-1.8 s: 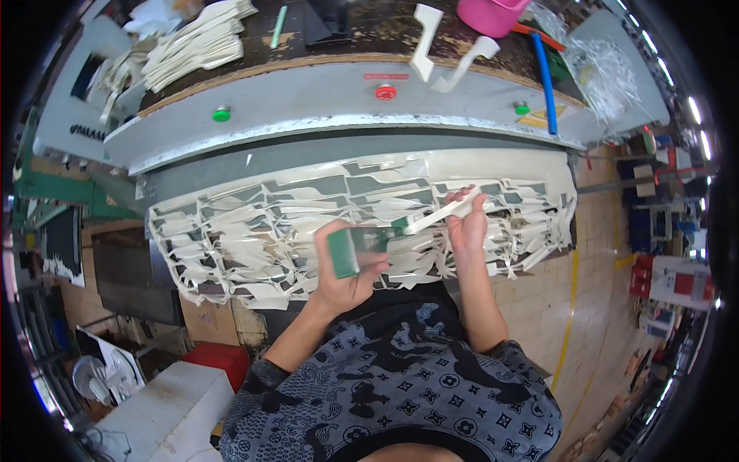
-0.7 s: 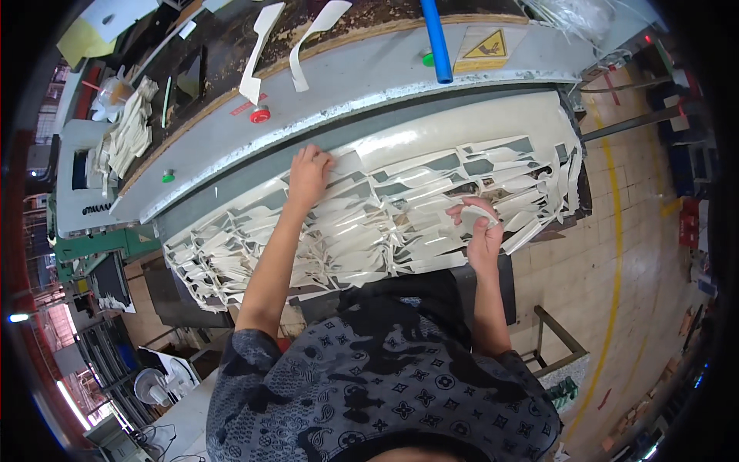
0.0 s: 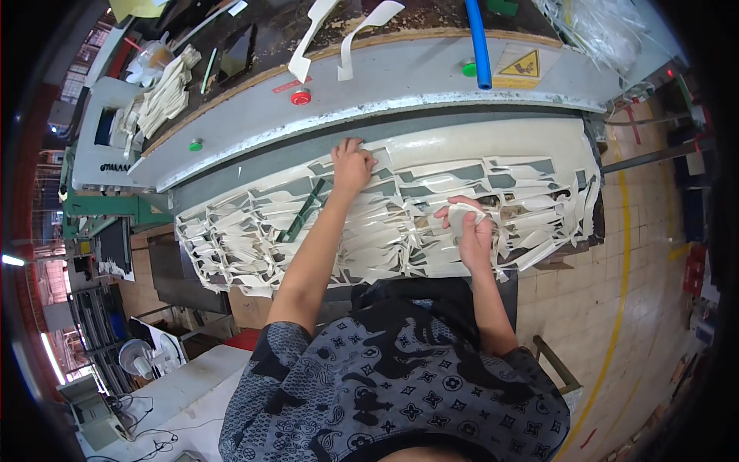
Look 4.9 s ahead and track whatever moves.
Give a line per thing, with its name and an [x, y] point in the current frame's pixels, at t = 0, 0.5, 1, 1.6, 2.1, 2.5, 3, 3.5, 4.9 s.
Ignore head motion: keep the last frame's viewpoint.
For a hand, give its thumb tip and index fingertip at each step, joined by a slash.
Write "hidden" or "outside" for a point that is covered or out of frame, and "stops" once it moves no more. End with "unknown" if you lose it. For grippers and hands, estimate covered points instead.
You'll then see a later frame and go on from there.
bunch of cream cut pieces: [468, 217] [435, 220] [408, 166] [411, 170] [415, 168] [415, 197] [376, 235] [296, 271] [281, 251]
cream cut strip: [327, 166] [327, 166] [333, 160] [340, 163] [285, 168] [320, 189] [340, 244] [230, 304] [200, 293]
left hand: [375, 163]/[373, 156] [386, 158]/[383, 154] [364, 145]/[362, 142] [383, 165]/[378, 156] [258, 152]/[266, 150] [311, 185]/[318, 169] [335, 229]/[334, 220] [275, 282]/[272, 265] [273, 279]/[263, 255]
right hand: [468, 209]/[447, 199] [437, 214]/[419, 208] [406, 162]/[408, 151] [407, 167]/[413, 154] [409, 166]/[414, 152] [419, 172]/[395, 181] [381, 213]/[351, 231] [263, 275]/[259, 237] [241, 239]/[240, 231]

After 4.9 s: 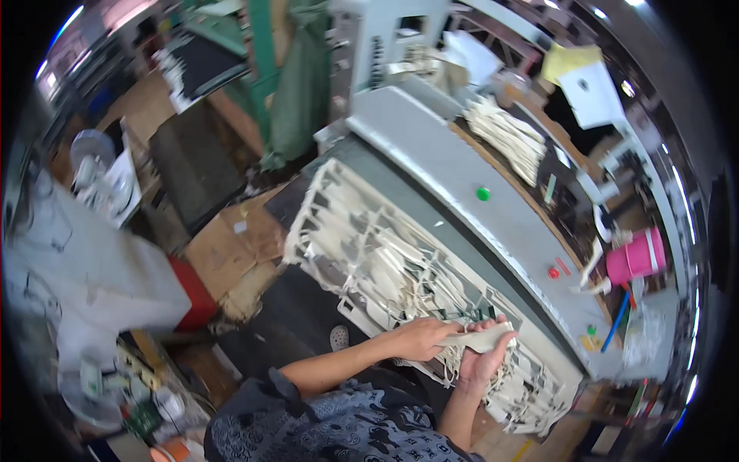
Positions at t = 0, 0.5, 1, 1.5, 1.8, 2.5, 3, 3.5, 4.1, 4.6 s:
green metal cutting die: [471, 320] [471, 320] [471, 320] [471, 320] [471, 320] [471, 320] [532, 323] [531, 340] stops
bunch of cream cut pieces: [476, 340] [481, 326] [503, 330] [521, 184] [513, 127] [514, 134] stops
cream cut strip: [476, 340] [485, 326] [510, 330] [531, 188] [520, 126] hidden hidden hidden hidden hidden
left hand: [442, 348]/[459, 329] [462, 347]/[470, 319] [494, 337]/[499, 323] [516, 180]/[523, 170] [505, 118]/[514, 105] [464, 325]/[478, 308] [529, 319]/[532, 279] [526, 331]/[509, 319] [510, 340]/[511, 311] [505, 339]/[508, 324]
right hand: [515, 329]/[499, 314] [507, 315]/[513, 307] [527, 321]/[528, 312] [545, 196]/[551, 181] [528, 143]/[548, 127] [508, 345]/[520, 339] [499, 357]/[515, 347] [536, 360]/[551, 347] [529, 360]/[535, 353] [530, 364]/[537, 355]

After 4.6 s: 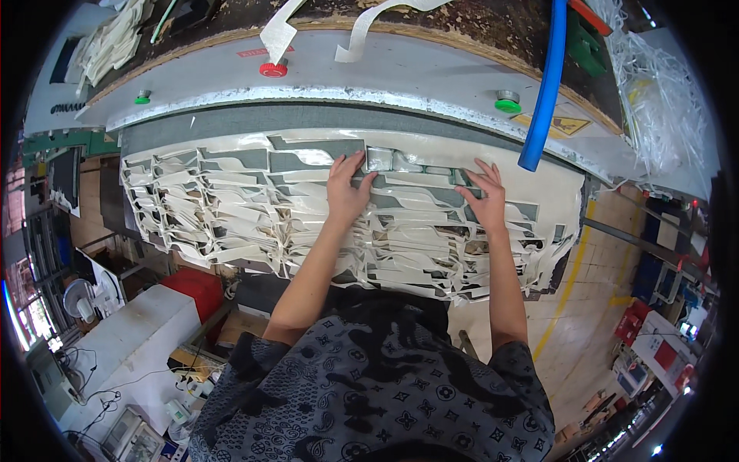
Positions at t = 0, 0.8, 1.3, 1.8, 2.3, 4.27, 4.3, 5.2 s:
green metal cutting die: [416, 167] [417, 170] [417, 170] [416, 170] [416, 169] [415, 170] [415, 170] [430, 175]
left hand: [375, 174]/[363, 152] [378, 176]/[352, 143] [379, 174]/[367, 155] [375, 174]/[363, 153] [374, 173]/[363, 155] [372, 176]/[361, 156] [370, 177]/[359, 157] [297, 137]/[285, 122]
right hand: [458, 188]/[464, 170] [461, 188]/[467, 170] [461, 189]/[467, 171] [459, 188]/[465, 172] [459, 189]/[464, 172] [458, 191]/[465, 173] [456, 190]/[464, 172] [415, 263]/[422, 241]

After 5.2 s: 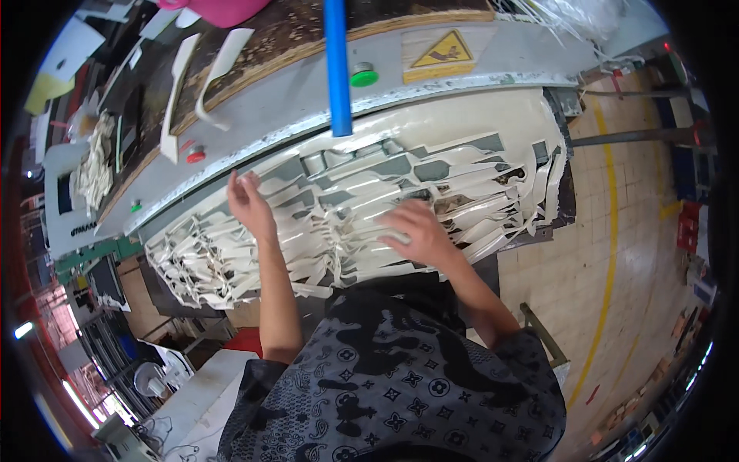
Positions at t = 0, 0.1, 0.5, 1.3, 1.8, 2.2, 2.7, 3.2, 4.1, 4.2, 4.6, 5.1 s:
green metal cutting die: [352, 157] [352, 157] hidden hidden hidden hidden hidden hidden [372, 162] [373, 161] [355, 161] [324, 211]
large cream sheet with cut-outs: [352, 208] [348, 203] [351, 187] [338, 196] [355, 198] [355, 198] [355, 198] [351, 198] [350, 212] stops
grey-green sliding cutting board: [349, 194] [343, 189] [347, 176] [333, 193] [354, 205] [354, 205] [354, 205] [348, 194] stops
left hand: [246, 178]/[236, 170] [214, 177]/[203, 174] [203, 196]/[195, 191] [210, 192]/[193, 194] [390, 166]/[312, 140] [394, 135]/[323, 105] [391, 141]/[328, 111] [356, 141]/[324, 105] [377, 164]/[380, 150] [374, 167]/[375, 152] [352, 171]/[347, 158] [333, 223]/[326, 219]
right hand: [383, 243]/[378, 219] [379, 270]/[373, 251] [382, 281]/[378, 254] [383, 268]/[377, 251] [384, 265]/[377, 249] [382, 267]/[374, 251] [384, 267]/[375, 250] [381, 266]/[376, 251] [415, 161]/[408, 142] [405, 163]/[399, 140] [378, 169]/[373, 151] [363, 254]/[350, 246]

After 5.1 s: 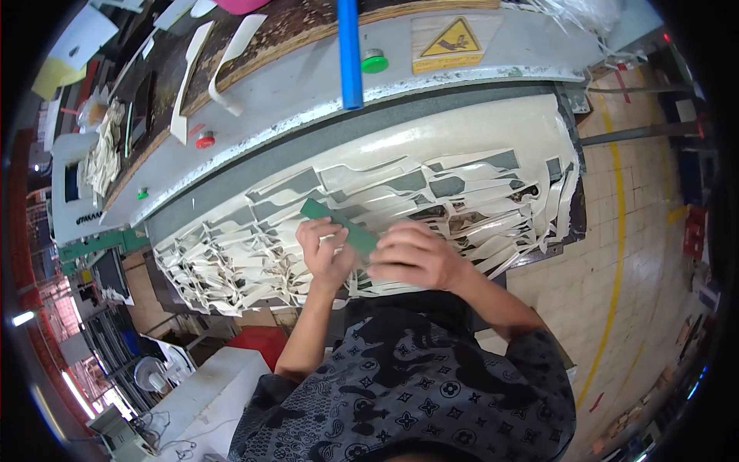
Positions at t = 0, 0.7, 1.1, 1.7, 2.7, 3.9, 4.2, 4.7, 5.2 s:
green metal cutting die: [344, 229] [356, 254] [367, 243] [368, 239] [330, 261] [209, 295] [195, 286] [218, 274] [301, 215]
small stack of cream cut strips: [360, 170] [363, 167] [361, 169] [467, 204] [473, 231] [345, 180] [174, 159] [150, 129] [150, 129]
left hand: [350, 236]/[345, 234] [340, 263]/[341, 247] [356, 253]/[355, 236] [362, 244]/[369, 231] [345, 270]/[326, 246] [215, 294]/[205, 292] [200, 287]/[195, 283] [227, 280]/[211, 270] [303, 211]/[297, 212]
right hand: [384, 274]/[373, 268] [383, 175]/[390, 154] [385, 164]/[386, 160] [467, 232]/[465, 217] [477, 221]/[474, 209] [342, 142]/[330, 123] [125, 182]/[146, 173] [150, 87]/[140, 62] [350, 220]/[331, 210]

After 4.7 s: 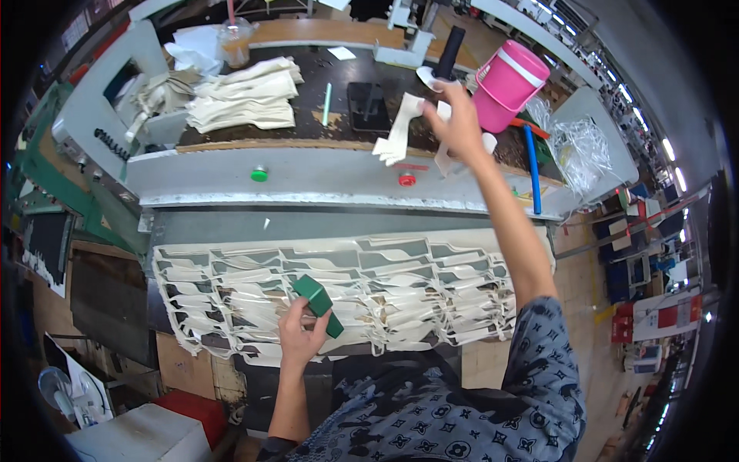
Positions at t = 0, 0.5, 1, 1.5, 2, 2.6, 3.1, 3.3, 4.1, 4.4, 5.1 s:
green metal cutting die: [318, 305] [414, 273] [449, 243] [462, 253] [459, 246] stops
left hand: [325, 314]/[310, 298] [416, 270]/[400, 272] [440, 256]/[426, 247] [459, 274]/[455, 268] [445, 246]/[451, 236] [428, 252]/[417, 236] [428, 246]/[424, 230] [427, 248]/[421, 232] [422, 247]/[423, 231] [426, 248]/[420, 231] [431, 248]/[425, 231]
right hand: [422, 108]/[433, 87] [454, 283]/[447, 272] [471, 252]/[470, 238] [487, 306]/[492, 285] [472, 256]/[476, 243] [473, 254]/[482, 250] [474, 253]/[484, 249] [474, 252]/[480, 238] [474, 253]/[478, 250] stops

